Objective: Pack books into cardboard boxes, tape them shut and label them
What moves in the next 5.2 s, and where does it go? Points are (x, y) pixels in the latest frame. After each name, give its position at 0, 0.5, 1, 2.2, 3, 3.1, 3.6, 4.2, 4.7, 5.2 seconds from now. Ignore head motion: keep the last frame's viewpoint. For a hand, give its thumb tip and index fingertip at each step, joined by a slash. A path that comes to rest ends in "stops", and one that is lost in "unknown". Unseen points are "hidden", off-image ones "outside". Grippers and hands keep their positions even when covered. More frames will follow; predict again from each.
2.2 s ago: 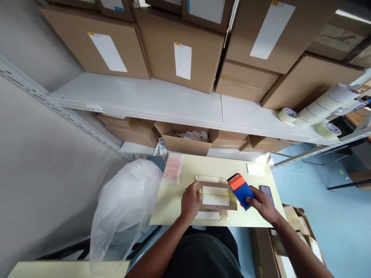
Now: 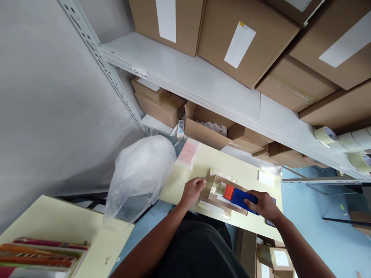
small cardboard box with white labels: (219, 194) (219, 194) (221, 194) (228, 194) (241, 193) (240, 192) (238, 192) (237, 193) (235, 193) (240, 195)
orange and blue tape dispenser: (240, 198) (237, 196) (235, 197) (237, 195) (261, 207) (261, 206) (264, 208) (256, 205) (258, 193) (256, 194)
left hand: (204, 180)/(205, 185) (204, 181)/(206, 185) (206, 182)/(208, 185) (222, 207)/(225, 176) (230, 213)/(239, 183) (234, 214)/(243, 186) (231, 208)/(241, 188) (229, 205)/(242, 192) (228, 204)/(240, 193) (231, 206)/(243, 193)
right hand: (244, 199)/(244, 197) (241, 197)/(241, 196) (239, 197)/(239, 196) (241, 198)/(241, 198) (266, 207)/(262, 207) (266, 207)/(262, 207) (268, 209)/(264, 209) (257, 205)/(257, 206) (258, 201)/(254, 196) (250, 204)/(252, 191)

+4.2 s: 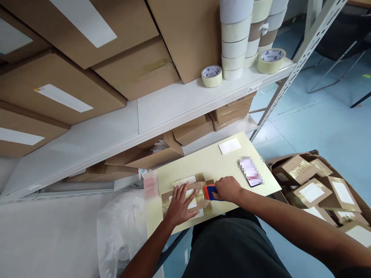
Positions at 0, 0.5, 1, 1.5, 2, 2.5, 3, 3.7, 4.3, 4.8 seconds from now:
small cardboard box with white labels: (187, 200) (188, 200) (183, 203) (176, 205) (168, 198) (182, 193) (184, 190) (188, 197) (187, 198) (186, 199)
orange and blue tape dispenser: (214, 192) (223, 171) stops
left hand: (196, 210)/(198, 190) (196, 209)/(198, 191) (198, 209)/(198, 190) (182, 204)/(181, 189) (161, 211)/(162, 200) (171, 215)/(174, 207) (172, 212)/(173, 202) (164, 205)/(165, 198) (162, 201)/(158, 191) (154, 188)/(145, 189)
right hand: (214, 192)/(219, 190) (225, 180)/(224, 176) (201, 201)/(201, 184) (199, 198)/(201, 186) (193, 194)/(195, 185) (205, 200)/(206, 195) (211, 197)/(208, 191) (214, 194)/(212, 192) (215, 193)/(216, 189) (213, 189)/(219, 183)

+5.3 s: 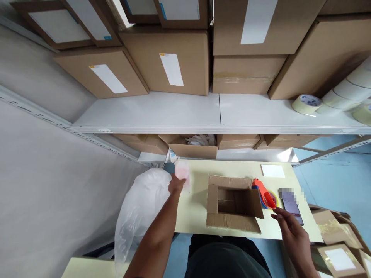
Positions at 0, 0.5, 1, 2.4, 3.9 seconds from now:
small cardboard box with white labels: (234, 203) (234, 203) (232, 206) (233, 199) (228, 193)
pink book in plastic wrap: (182, 175) (181, 169) (239, 186) (233, 198) (227, 191)
left hand: (186, 179)/(176, 175) (186, 173)/(181, 168) (236, 194)/(229, 182) (225, 197)/(224, 194) (211, 195)/(206, 175)
right hand: (277, 215)/(275, 210) (279, 215)/(274, 209) (260, 209)/(260, 194) (261, 209)/(258, 197) (247, 203)/(250, 188)

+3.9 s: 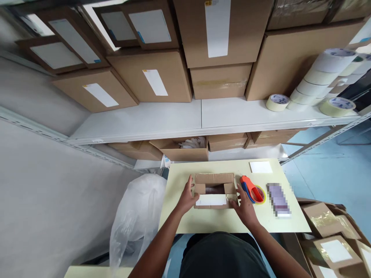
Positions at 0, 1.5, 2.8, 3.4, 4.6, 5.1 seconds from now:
small cardboard box with white labels: (214, 192) (219, 195) (217, 200) stops
orange and blue tape dispenser: (253, 191) (249, 180) (221, 196) (216, 202) (213, 197) (212, 197)
left hand: (199, 194)/(194, 176) (200, 191)/(195, 185) (191, 194)/(195, 189) (191, 198)/(196, 201) (194, 195)/(197, 200) (198, 197)/(199, 198)
right hand: (233, 199)/(236, 184) (252, 190)/(258, 193) (226, 195)/(231, 198) (219, 203)/(223, 203) (212, 196)/(219, 197) (211, 196)/(218, 197)

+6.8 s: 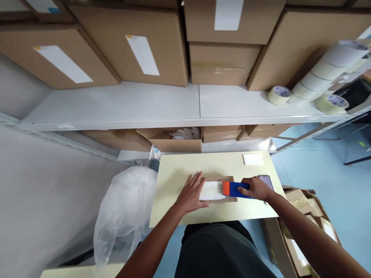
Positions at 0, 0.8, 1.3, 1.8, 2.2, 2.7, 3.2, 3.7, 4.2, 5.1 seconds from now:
small cardboard box with white labels: (216, 190) (215, 190) (216, 189) (216, 190) (215, 189) (213, 192) (199, 178) (193, 182) (201, 188) (215, 183)
orange and blue tape dispenser: (236, 189) (253, 189) (244, 190) (244, 184) (244, 184) (244, 184) (243, 184) (241, 186) (242, 193) (240, 208)
left hand: (209, 205)/(208, 178) (212, 205)/(220, 184) (210, 202)/(222, 185) (212, 203)/(223, 185) (213, 202)/(223, 184) (210, 209)/(216, 183) (186, 178)/(184, 169) (180, 186)/(181, 188) (190, 183)/(188, 179) (236, 188)/(230, 195)
right hand: (239, 187)/(243, 190) (257, 188)/(261, 190) (246, 189)/(251, 191) (245, 191)/(242, 189) (238, 190)/(239, 178) (231, 194)/(229, 186) (240, 192)/(239, 185) (242, 195)/(239, 191) (246, 207)/(246, 197) (250, 222)/(246, 215)

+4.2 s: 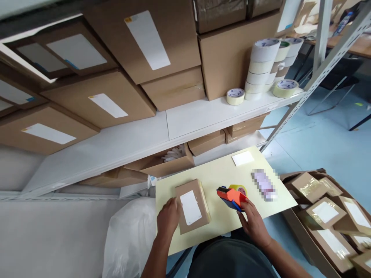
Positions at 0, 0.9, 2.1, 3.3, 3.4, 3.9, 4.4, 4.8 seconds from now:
small cardboard box with white labels: (192, 205) (201, 197) (196, 205) (194, 209) (193, 208) (191, 212) (189, 223) (190, 220)
orange and blue tape dispenser: (232, 198) (235, 215) (232, 247) (226, 249) (228, 250) (235, 252) (232, 232) (235, 229)
left hand: (181, 203)/(180, 199) (222, 196)/(221, 204) (211, 192)/(207, 192) (207, 220)/(209, 207) (203, 225)/(208, 208) (204, 210)/(201, 201) (204, 217)/(203, 200) (208, 234)/(212, 217)
right hand: (239, 212)/(237, 202) (248, 226)/(242, 221) (237, 241)/(236, 256) (230, 235)/(223, 244) (232, 235)/(225, 244) (238, 235)/(234, 245) (236, 219)/(231, 225) (239, 217)/(233, 223)

